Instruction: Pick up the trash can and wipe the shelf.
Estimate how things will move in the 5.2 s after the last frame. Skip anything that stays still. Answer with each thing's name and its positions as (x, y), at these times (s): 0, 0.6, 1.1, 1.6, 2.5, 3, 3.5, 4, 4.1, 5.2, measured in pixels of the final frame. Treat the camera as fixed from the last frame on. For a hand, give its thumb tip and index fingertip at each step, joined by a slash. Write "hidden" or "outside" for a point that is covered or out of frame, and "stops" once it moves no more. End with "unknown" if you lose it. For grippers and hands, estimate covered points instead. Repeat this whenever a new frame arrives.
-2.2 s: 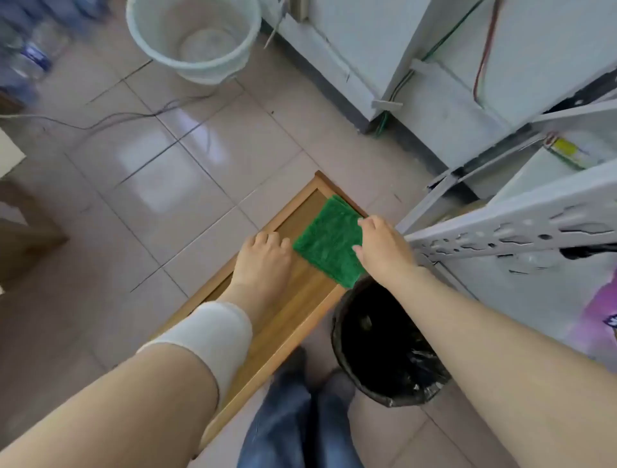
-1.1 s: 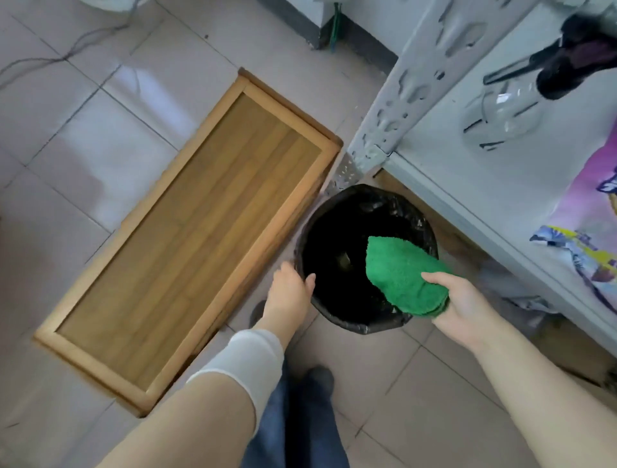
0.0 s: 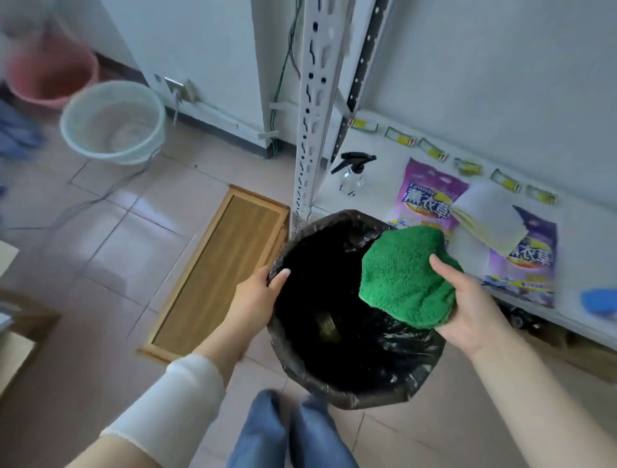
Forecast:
green rag: (407, 276) hidden hidden outside outside outside hidden hidden hidden hidden
trash can with black liner: (355, 309) (514, 132) outside outside outside outside outside outside outside hidden
left hand: (288, 265)/(280, 283) outside/(328, 57) outside outside outside outside outside outside outside unknown

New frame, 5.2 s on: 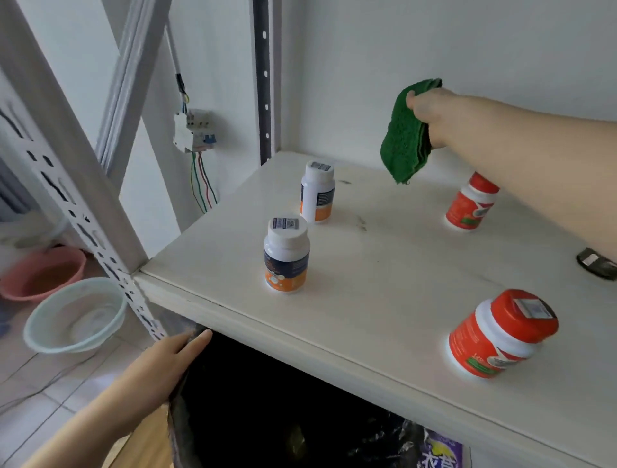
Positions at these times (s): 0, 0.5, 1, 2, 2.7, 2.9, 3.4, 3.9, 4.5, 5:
green rag: hidden (360, 183) (372, 229) (370, 250) (341, 364) (346, 454) outside outside (519, 266) (505, 280)
trash can with black liner: hidden (290, 407) (309, 423) (313, 454) (318, 456) outside outside outside outside outside

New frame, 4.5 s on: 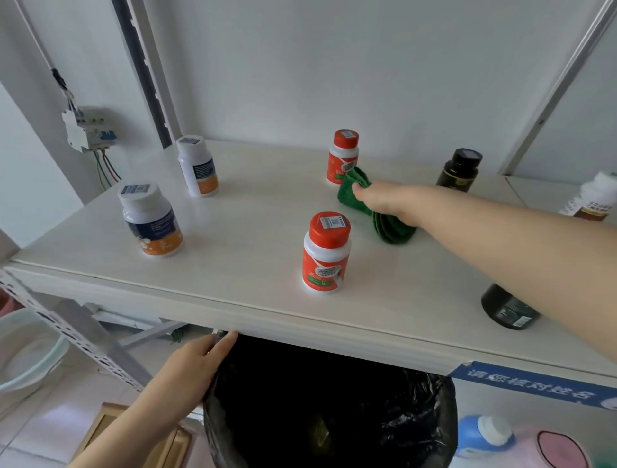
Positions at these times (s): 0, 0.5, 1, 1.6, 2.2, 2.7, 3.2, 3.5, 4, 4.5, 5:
green rag: (374, 206) (361, 218) (398, 257) (420, 352) outside outside outside outside outside outside outside
trash can with black liner: (330, 410) (333, 418) (359, 440) (377, 447) outside outside outside outside outside outside outside
left hand: (233, 326)/(236, 349) (237, 328)/(238, 349) (262, 333)/(264, 361) (276, 347)/(273, 372) (343, 400)/(339, 424) outside outside outside outside outside outside
right hand: (356, 184)/(367, 186) (334, 209)/(352, 203) (367, 236)/(388, 232) (374, 315)/(436, 351) (589, 456)/(522, 457) outside outside outside unknown

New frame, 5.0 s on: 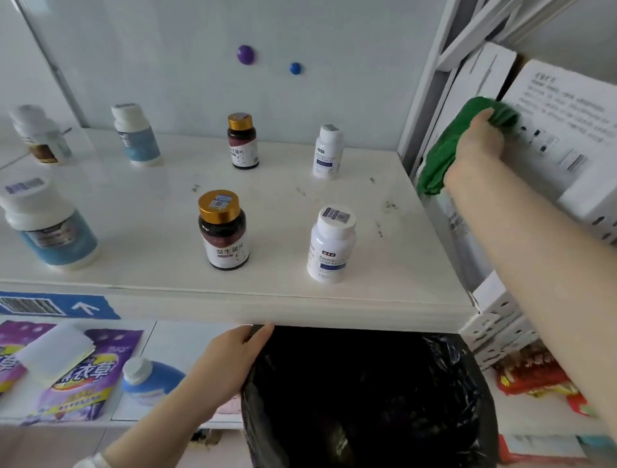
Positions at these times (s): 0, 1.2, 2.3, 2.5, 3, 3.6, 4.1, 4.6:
green rag: (458, 143) (399, 235) (423, 317) (438, 313) (413, 173) (293, 186) (271, 175) (177, 173)
trash can with black liner: (368, 400) (362, 418) (358, 422) (357, 421) (346, 416) (302, 378) (282, 367) (190, 366)
left hand: (269, 315)/(275, 332) (268, 317)/(270, 339) (269, 317)/(268, 339) (269, 317)/(268, 338) (252, 316)/(252, 344) (197, 320)/(208, 339) (171, 319)/(185, 329) (117, 318)/(111, 352)
right hand: (482, 107)/(455, 128) (396, 210)/(392, 218) (424, 285)/(418, 294) (464, 257)/(438, 261) (439, 119)/(412, 141) (287, 177)/(294, 198) (256, 157)/(263, 167) (149, 153)/(173, 159)

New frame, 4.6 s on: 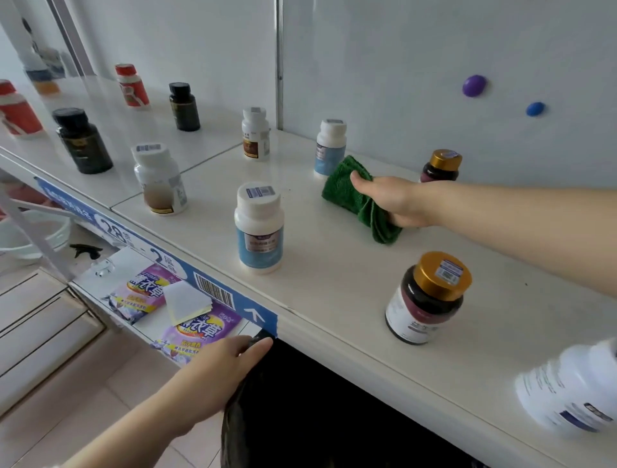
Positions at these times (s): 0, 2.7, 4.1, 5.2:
green rag: (359, 198) outside outside outside
trash can with black liner: (323, 425) outside outside outside
left hand: (270, 331)/(258, 366) (382, 381)/(386, 393) outside outside
right hand: (346, 175)/(356, 181) outside outside outside

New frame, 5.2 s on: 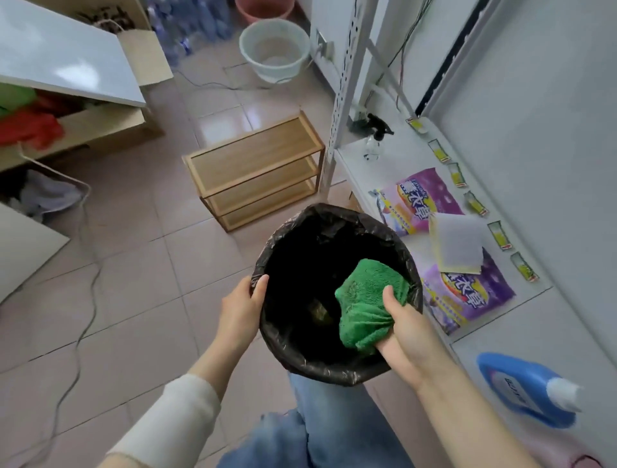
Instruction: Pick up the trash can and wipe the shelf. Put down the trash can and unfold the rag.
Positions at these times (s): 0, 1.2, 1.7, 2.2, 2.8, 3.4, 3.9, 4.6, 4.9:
green rag: (369, 304) (326, 216) (327, 216) (322, 181) (320, 97) (275, 17) outside (309, 56) (306, 43)
trash can with black liner: (336, 293) (315, 208) (323, 211) (319, 208) stops
left hand: (263, 271)/(265, 291) (285, 194)/(284, 201) (294, 199)/(293, 205) (305, 175)/(313, 180) (320, 88)/(317, 86) outside outside (294, 51)/(295, 64) (304, 85)/(299, 95)
right hand: (381, 287)/(358, 286) (331, 206)/(327, 213) (335, 209)/(330, 213) (335, 168)/(325, 172) (338, 103)/(350, 121) (297, 17)/outside outside (336, 12)/(336, 4) (339, 16)/(340, 7)

